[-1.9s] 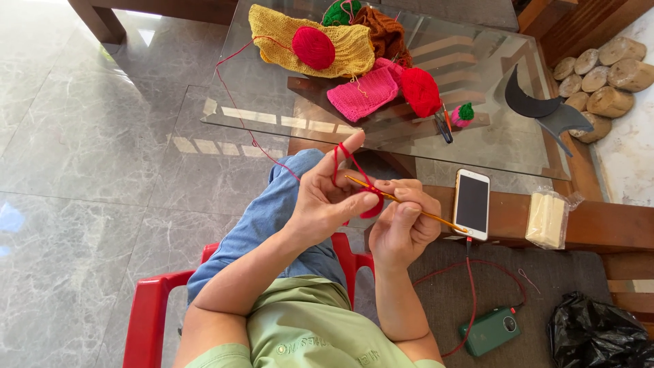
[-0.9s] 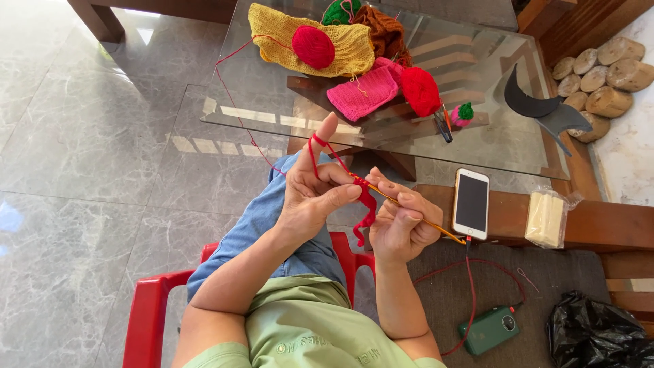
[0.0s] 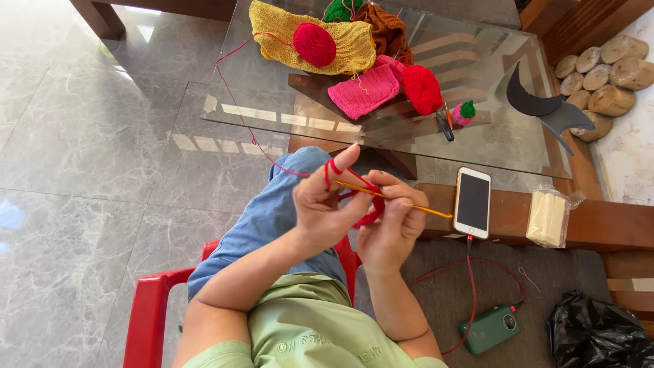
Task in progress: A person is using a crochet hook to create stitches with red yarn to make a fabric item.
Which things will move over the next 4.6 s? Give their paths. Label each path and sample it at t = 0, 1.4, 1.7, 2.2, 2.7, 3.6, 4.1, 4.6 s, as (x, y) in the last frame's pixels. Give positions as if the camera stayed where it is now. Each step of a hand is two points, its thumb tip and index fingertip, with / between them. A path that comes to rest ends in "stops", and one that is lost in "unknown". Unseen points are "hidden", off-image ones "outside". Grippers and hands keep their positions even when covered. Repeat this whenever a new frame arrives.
gold crochet hook: (393, 199) (411, 189) (414, 193) (416, 190) (412, 188) (375, 193) (365, 196) (363, 198)
red crochet piece in progress: (374, 209) (374, 208) (374, 209) (376, 207) (375, 207) (337, 210) (329, 213) (330, 211)
left hand: (373, 198)/(353, 150) (350, 206)/(359, 165) (345, 200)/(358, 166) (347, 203)/(359, 166) (353, 208)/(359, 164) (316, 214)/(323, 174) (305, 211)/(316, 180) (306, 212)/(314, 184)
right hand: (408, 206)/(393, 199) (431, 186)/(413, 181) (429, 191)/(410, 190) (431, 186)/(415, 186) (423, 183)/(409, 184) (385, 189)/(371, 193) (373, 191)/(364, 196) (368, 195)/(359, 198)

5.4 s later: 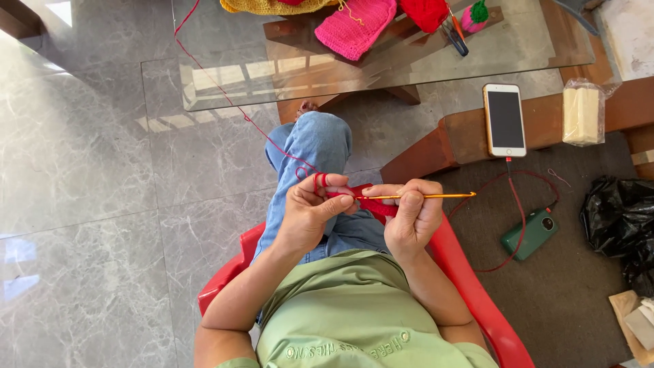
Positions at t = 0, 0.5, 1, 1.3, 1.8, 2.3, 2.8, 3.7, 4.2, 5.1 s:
gold crochet hook: (417, 196) (388, 206) (364, 203) (384, 207) (374, 192) (411, 198) (385, 212) (378, 221) (368, 212) (400, 201)
red crochet piece in progress: (375, 206) (362, 200) (347, 193) (356, 202) (353, 202) (377, 213) (366, 228) (359, 223) (352, 213) (344, 222)
left hand: (351, 201)/(345, 179) (348, 196)/(334, 168) (332, 187)/(323, 171) (331, 189)/(320, 172) (347, 199)/(336, 179) (322, 175)/(320, 174) (333, 204)/(312, 144) (352, 232)/(333, 163) (346, 215)/(325, 161) (342, 226)/(344, 181)
right hand: (416, 195)/(403, 196) (375, 198)/(368, 193) (364, 211)/(357, 194) (391, 210)/(383, 200) (391, 191)/(376, 190) (431, 184)/(411, 195) (400, 194)/(383, 209) (383, 223)/(367, 216) (374, 220)/(360, 207) (418, 200)/(398, 202)

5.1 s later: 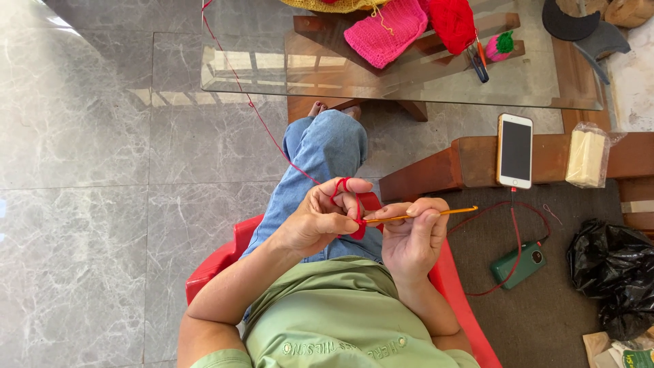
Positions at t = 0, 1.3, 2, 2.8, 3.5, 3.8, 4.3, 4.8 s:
gold crochet hook: (420, 215) (396, 233) (413, 254) (415, 258) (412, 257) (413, 263) (414, 269) (423, 255)
red crochet piece in progress: (359, 227) (362, 214) (349, 230) (348, 230) (367, 224) (357, 229) (349, 241) (368, 232)
left hand: (355, 230)/(363, 186) (358, 214)/(348, 172) (346, 233)/(358, 201) (348, 230)/(354, 206) (365, 228)/(362, 192) (355, 230)/(354, 205) (350, 238)/(348, 217) (362, 236)/(351, 162)
right hand: (439, 216)/(417, 215) (399, 245)/(383, 225) (417, 264)/(399, 247) (415, 270)/(397, 252) (410, 273)/(398, 250) (410, 279)/(398, 254) (413, 283)/(396, 262) (428, 268)/(406, 251)

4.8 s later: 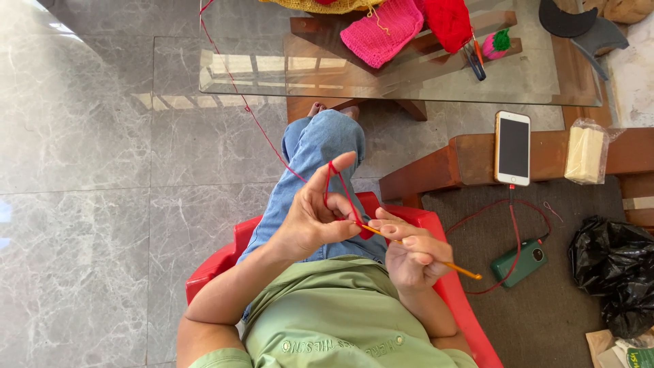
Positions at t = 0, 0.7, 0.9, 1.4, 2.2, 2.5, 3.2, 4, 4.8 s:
gold crochet hook: (419, 250) (419, 209) (410, 213) (394, 231) (400, 224) (406, 221) (410, 228) (413, 227) (450, 248)
red crochet piece in progress: (365, 229) (391, 225) (388, 229) (375, 229) (367, 223) (363, 226) (355, 224) (351, 229) (353, 215)
left hand: (359, 232)/(347, 160) (354, 208)/(355, 177) (337, 223)/(339, 179) (374, 236)/(317, 149) (363, 227)/(326, 150) (359, 225)/(326, 150) (353, 223)/(341, 156) (349, 228)/(351, 171) (351, 215)/(342, 164)
right hand: (424, 263)/(403, 247) (441, 207)/(422, 205) (430, 207)/(409, 210) (406, 239)/(391, 228) (415, 233)/(397, 223) (420, 224)/(399, 219) (422, 236)/(403, 227) (430, 230)/(409, 228) (458, 259)/(434, 241)

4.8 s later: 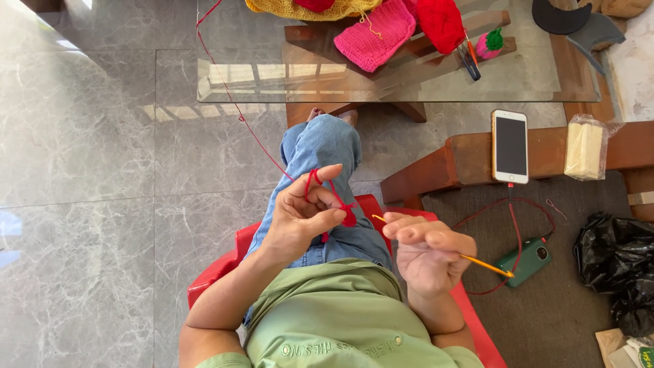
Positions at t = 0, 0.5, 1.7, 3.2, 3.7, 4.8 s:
gold crochet hook: (442, 246) (373, 344) (455, 326) (427, 217) (411, 212) (409, 215)
red crochet piece in progress: (347, 217) (336, 207) (337, 205) (350, 206) (353, 210) (352, 212)
left hand: (345, 217)/(336, 167) (332, 200)/(323, 158) (335, 201)/(280, 135) (345, 195)/(349, 166) (348, 199)/(353, 185) (347, 200)/(351, 190)
right hand: (451, 258)/(426, 240) outside (400, 317)/(397, 308) (457, 212)/(405, 199) (402, 208)/(397, 206) (398, 212)/(393, 210)

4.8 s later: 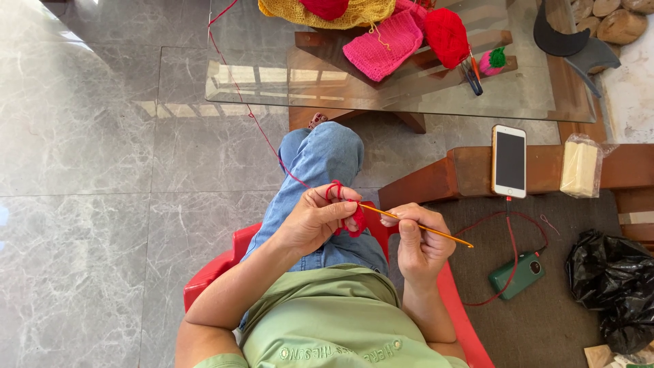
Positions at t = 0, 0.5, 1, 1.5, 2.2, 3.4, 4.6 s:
gold crochet hook: (415, 225) (409, 233) (400, 215) (410, 205) (408, 220) (401, 212) (372, 231)
red crochet piece in progress: (357, 220) (341, 222) (361, 211) (377, 217) (374, 217) (372, 216) (364, 204)
left hand: (353, 207)/(357, 198) (357, 208)/(356, 200) (360, 214)/(344, 161) (365, 217)/(326, 153) (368, 235)/(313, 154) (359, 217)/(342, 157) (353, 207)/(326, 153)
right hand: (405, 222)/(400, 219) (393, 226)/(391, 223) (395, 216)/(390, 210) (405, 203)/(398, 200) (403, 218)/(398, 213) (411, 215)/(396, 210) (361, 228)/(359, 221)

